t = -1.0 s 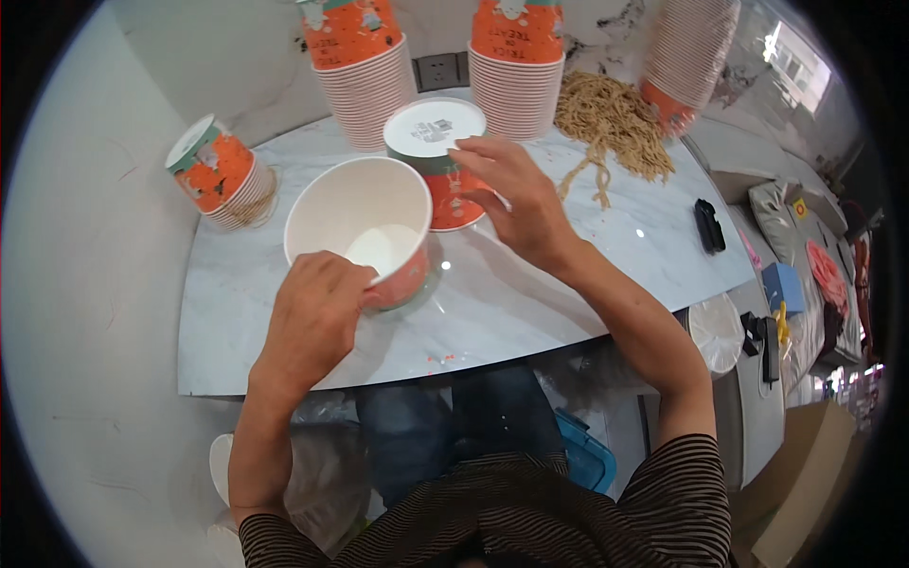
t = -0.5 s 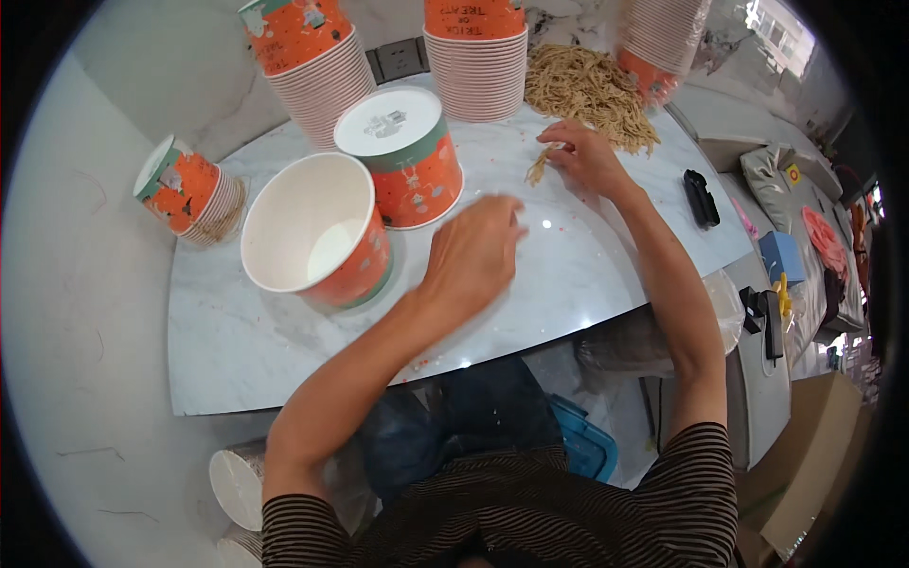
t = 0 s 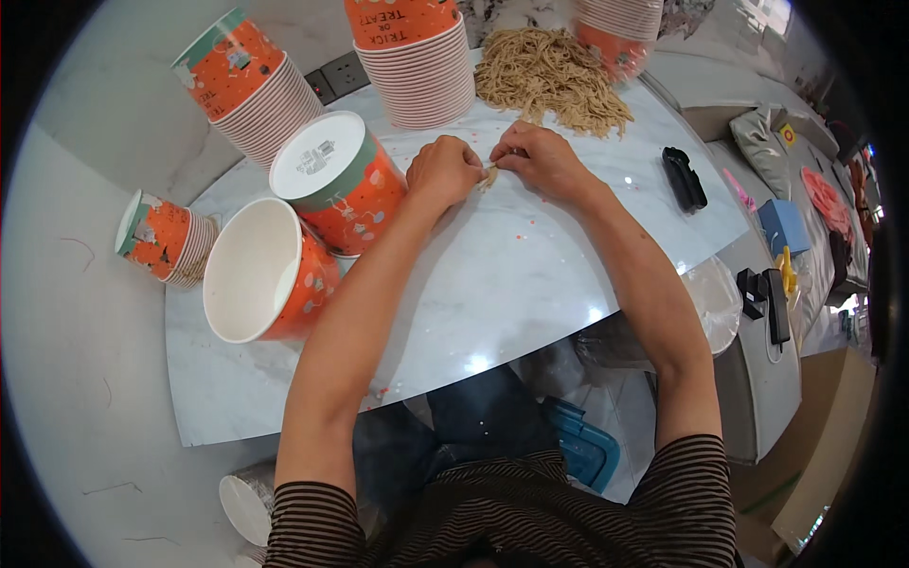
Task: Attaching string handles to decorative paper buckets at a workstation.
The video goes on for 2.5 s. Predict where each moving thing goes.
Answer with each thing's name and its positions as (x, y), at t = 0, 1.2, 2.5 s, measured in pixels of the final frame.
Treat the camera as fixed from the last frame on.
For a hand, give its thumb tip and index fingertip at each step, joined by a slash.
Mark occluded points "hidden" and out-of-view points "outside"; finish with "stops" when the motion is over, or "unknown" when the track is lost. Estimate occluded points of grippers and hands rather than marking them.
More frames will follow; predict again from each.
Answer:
single beige string: (487, 175) (479, 300) (429, 276)
left hand: (480, 171)/(470, 164) (415, 410)/(421, 407) (313, 299)/(287, 275)
right hand: (503, 163)/(498, 159) (525, 134)/(524, 128) (401, 312)/(403, 313)

